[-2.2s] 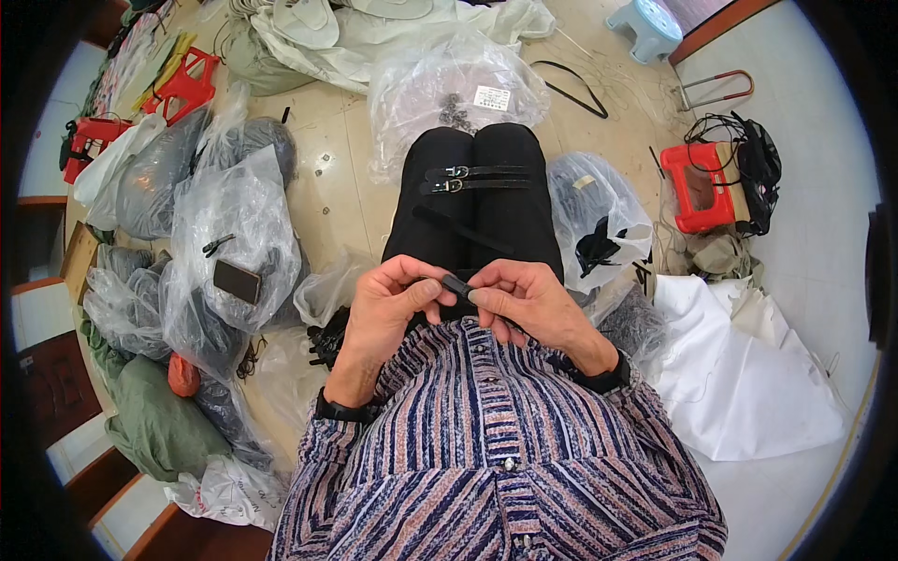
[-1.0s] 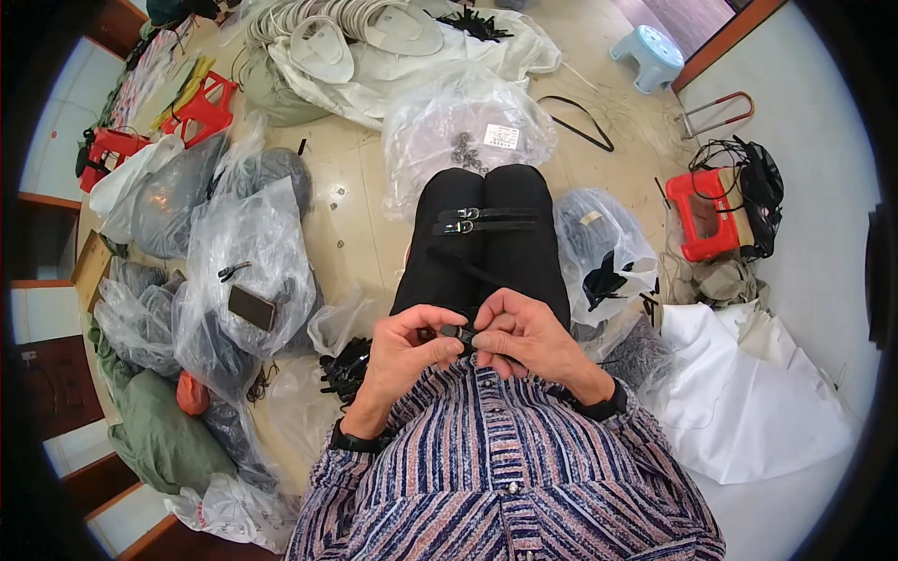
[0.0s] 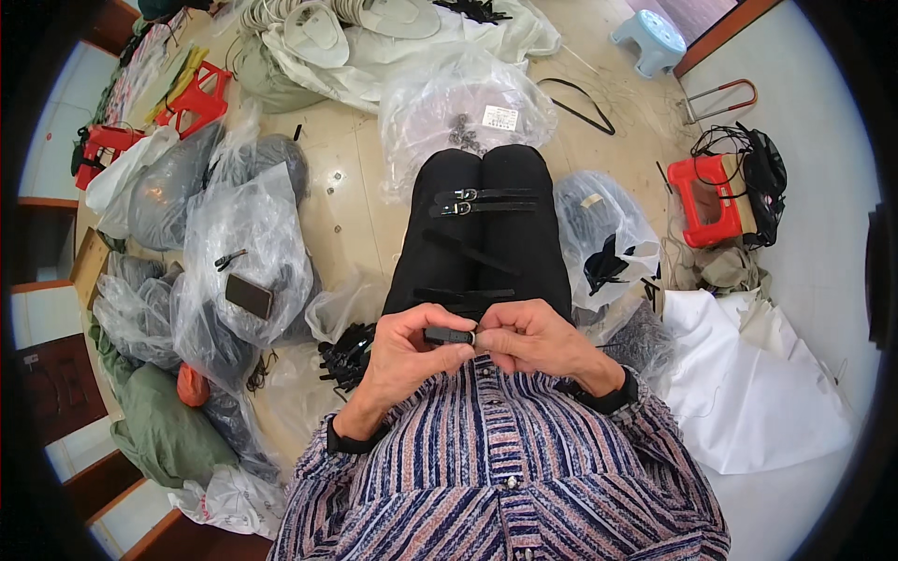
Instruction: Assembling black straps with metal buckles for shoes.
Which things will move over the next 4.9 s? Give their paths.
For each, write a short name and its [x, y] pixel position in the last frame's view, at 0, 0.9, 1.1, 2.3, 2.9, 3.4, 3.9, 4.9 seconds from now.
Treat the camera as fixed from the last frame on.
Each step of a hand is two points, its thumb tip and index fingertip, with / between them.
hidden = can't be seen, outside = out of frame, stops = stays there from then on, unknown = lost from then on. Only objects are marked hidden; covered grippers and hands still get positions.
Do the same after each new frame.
black strap with metal buckle: [457, 337] [460, 348] [460, 355] [468, 343] [477, 329] [473, 331] [475, 322] [473, 329]
left hand: [468, 349]/[467, 322] [471, 363]/[473, 339] [470, 368]/[472, 345] [476, 349]/[472, 340] [482, 341]/[475, 327] [478, 338]/[471, 328] [466, 329]/[471, 314] [465, 328]/[463, 323]
right hand: [480, 338]/[481, 351] [480, 351]/[486, 369] [480, 358]/[486, 376] [477, 339]/[488, 335] [484, 319]/[488, 339] [478, 321]/[490, 347] [490, 294]/[510, 344] [483, 304]/[499, 350]

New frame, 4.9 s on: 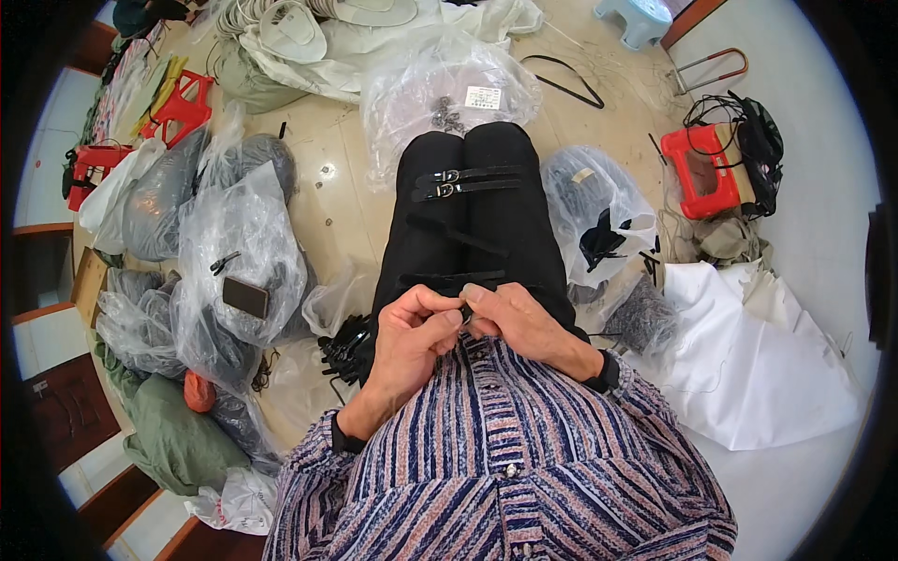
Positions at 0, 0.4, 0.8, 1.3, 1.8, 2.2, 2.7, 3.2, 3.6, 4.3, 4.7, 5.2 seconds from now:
black strap with metal buckle: [464, 313] [464, 312] [462, 311] [475, 306] [466, 316] [472, 317] [467, 325] [473, 328] [479, 330] [461, 334] [458, 326] [451, 310]
left hand: [456, 312]/[454, 307] [455, 313]/[457, 304] [453, 305]/[457, 303] [463, 307]/[467, 303] [460, 316]/[459, 310] [460, 321]/[463, 312] [460, 319]/[461, 316] [461, 331]/[468, 325] [469, 331]/[470, 323] [459, 330]/[465, 316] [461, 339]/[462, 314] [461, 330]/[455, 309]
right hand: [473, 286]/[493, 333] [471, 284]/[494, 333] [464, 290]/[486, 333] [484, 284]/[502, 334] [468, 299]/[483, 333] [475, 299]/[486, 331] [465, 314]/[473, 331] [477, 316]/[488, 343] [483, 314]/[497, 342] [469, 354]/[479, 337] [472, 330]/[475, 331] [467, 314]/[452, 302]

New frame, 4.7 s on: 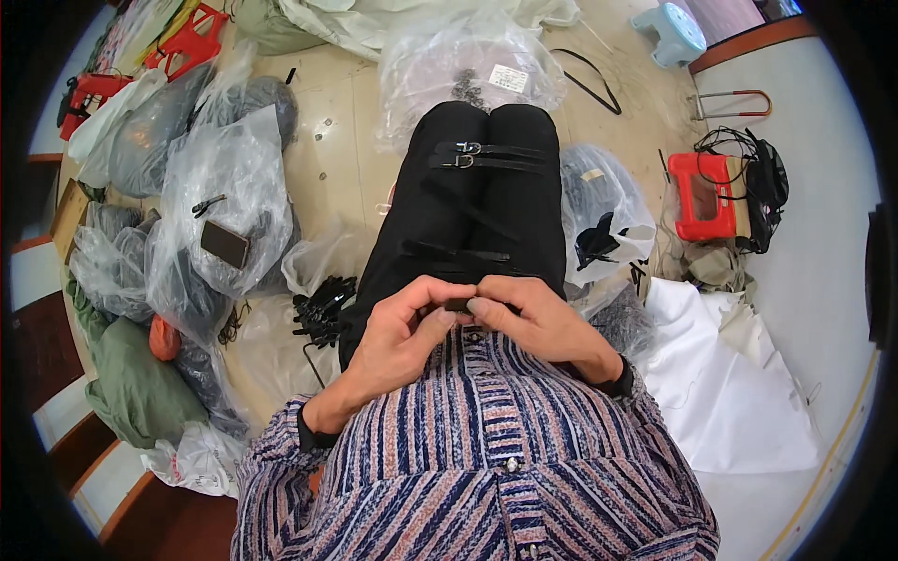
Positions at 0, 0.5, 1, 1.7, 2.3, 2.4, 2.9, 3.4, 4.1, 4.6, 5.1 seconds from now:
black strap with metal buckle: [459, 304] [455, 287] [457, 298] [449, 310] [458, 279] [472, 287] [486, 202] [488, 157] stops
small metal buckle: hidden hidden hidden hidden hidden hidden hidden hidden [409, 248] [373, 242] [408, 246]
left hand: [464, 319]/[468, 293] [463, 310]/[459, 286] [468, 311]/[463, 287] [474, 326]/[472, 302] [465, 293]/[459, 279] [457, 286]/[455, 281] [400, 254]/[405, 234] [391, 247]/[404, 249] [407, 253]/[412, 235] [372, 248]/[373, 231] [404, 253]/[405, 227]
right hand: [476, 311]/[476, 313] [475, 294]/[459, 279] [474, 280]/[472, 294] [469, 309]/[471, 306] [475, 273]/[480, 292] [477, 275]/[481, 297] [499, 205]/[499, 199] [462, 201]/[469, 184] [480, 207]/[472, 193] [451, 258]/[454, 245] [483, 268]/[482, 253]

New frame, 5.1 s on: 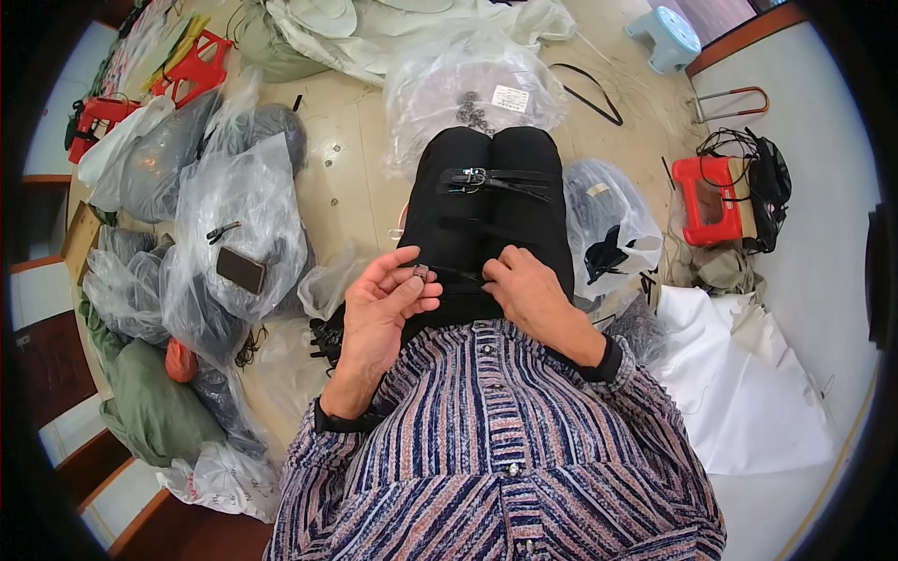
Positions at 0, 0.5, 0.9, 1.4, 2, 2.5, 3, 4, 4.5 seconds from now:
black shoe strap: [463, 276] [491, 267] [500, 276] [493, 297] [488, 300] [494, 301] [488, 311] [478, 350] [473, 368]
small metal buckle: [421, 272] [444, 276] [450, 279] [460, 288] [457, 282] [458, 284] [482, 309] [485, 355] [484, 370]
left hand: [418, 279]/[417, 254] [432, 279]/[440, 257] [433, 279]/[445, 261] [447, 291]/[454, 256] [451, 287]/[455, 260] [454, 289]/[460, 266] [473, 316]/[479, 292] [477, 366]/[482, 340] [479, 380]/[482, 356]
right hand: [494, 289]/[492, 275] [506, 268]/[504, 256] [499, 292]/[488, 268] [490, 314]/[483, 294] [500, 309]/[481, 297] [501, 312]/[484, 306] [500, 314]/[487, 310] [491, 359]/[496, 374] [487, 366]/[490, 384]

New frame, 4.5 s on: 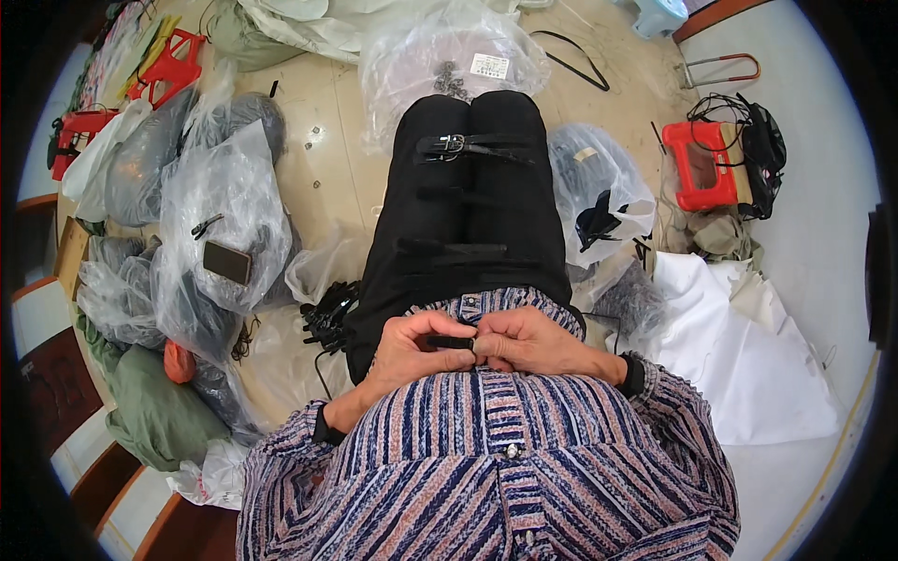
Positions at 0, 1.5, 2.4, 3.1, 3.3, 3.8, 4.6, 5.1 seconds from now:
black shoe strap: [453, 342] [470, 313] [476, 298] [477, 298] [475, 298] [460, 305] [479, 313] [486, 323]
small metal buckle: [473, 344] hidden [473, 305] [474, 304] [472, 304] hidden hidden hidden
left hand: [468, 354]/[470, 328] [475, 324]/[470, 316] [462, 304]/[467, 298] [467, 302]/[468, 297] [466, 300]/[466, 297] [467, 305]/[467, 288] [470, 319]/[473, 301] [472, 328]/[475, 317]
right hand: [475, 340]/[480, 358] [471, 304]/[476, 310] [481, 272]/[491, 310] [479, 274]/[482, 316] [476, 276]/[481, 316] [472, 314]/[478, 305] [484, 341]/[494, 331] [487, 336]/[495, 329]

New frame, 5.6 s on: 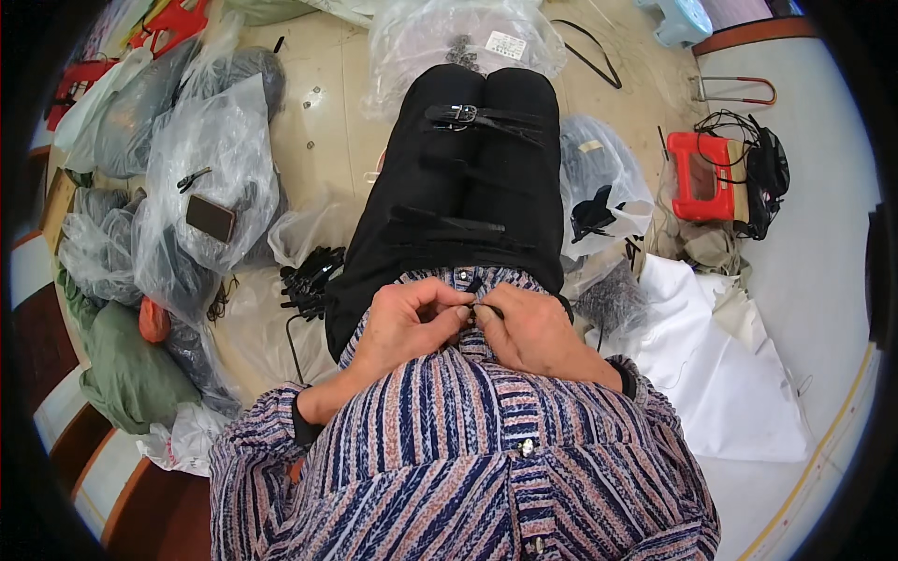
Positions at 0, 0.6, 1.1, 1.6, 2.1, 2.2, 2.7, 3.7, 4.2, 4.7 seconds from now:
black shoe strap: [480, 306] [468, 315] [492, 235] [483, 242] [478, 252] stops
small metal buckle: [473, 310] hidden hidden [470, 252] [462, 253] [467, 259] [470, 260] stops
left hand: [465, 312]/[469, 301] [460, 307]/[473, 292] [461, 259]/[472, 236] [459, 257]/[467, 237] [459, 259]/[465, 241] [459, 259]/[465, 242] [460, 259]/[471, 253] stops
right hand: [476, 319]/[486, 312] [487, 335]/[487, 317] [473, 287]/[489, 280] [474, 280]/[492, 269] [477, 254]/[480, 263] [483, 244]/[476, 268] [481, 247]/[474, 275] [494, 229]/[481, 266] [481, 242]/[479, 270] [478, 238]/[487, 281]

